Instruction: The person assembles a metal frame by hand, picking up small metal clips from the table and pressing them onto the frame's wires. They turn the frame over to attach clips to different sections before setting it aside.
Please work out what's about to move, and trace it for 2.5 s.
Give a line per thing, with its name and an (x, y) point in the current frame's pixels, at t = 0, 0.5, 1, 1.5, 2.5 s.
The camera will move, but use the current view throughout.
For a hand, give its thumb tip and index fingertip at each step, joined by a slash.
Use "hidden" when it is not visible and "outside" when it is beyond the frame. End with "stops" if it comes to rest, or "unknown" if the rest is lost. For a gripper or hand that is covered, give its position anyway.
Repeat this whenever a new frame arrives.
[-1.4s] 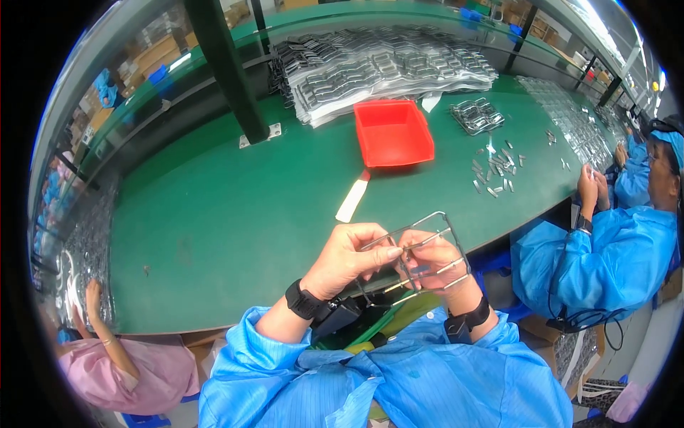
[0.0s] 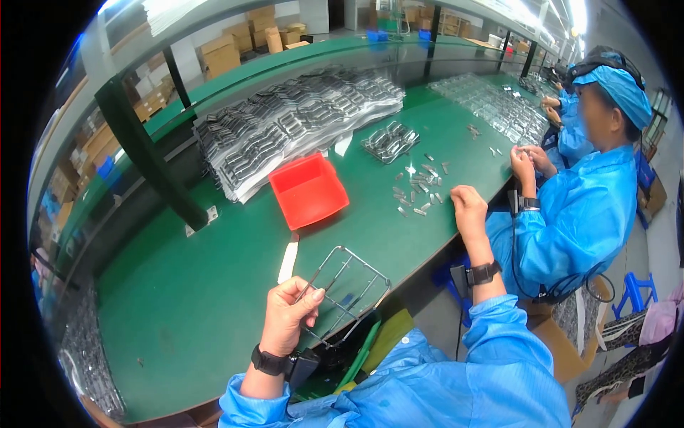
metal wire frame: (342, 296) (337, 289) (348, 299) (354, 320) (342, 306)
small metal clip: hidden (386, 264) (342, 304) hidden hidden
left hand: (321, 292)/(313, 300) (315, 286)/(311, 296) (325, 291)/(320, 302) (338, 311)/(331, 316) (319, 295)/(317, 302)
right hand: (456, 195)/(456, 191) (405, 257)/(396, 249) (371, 302)/(359, 298) (365, 330)/(361, 327) (355, 317)/(343, 309)

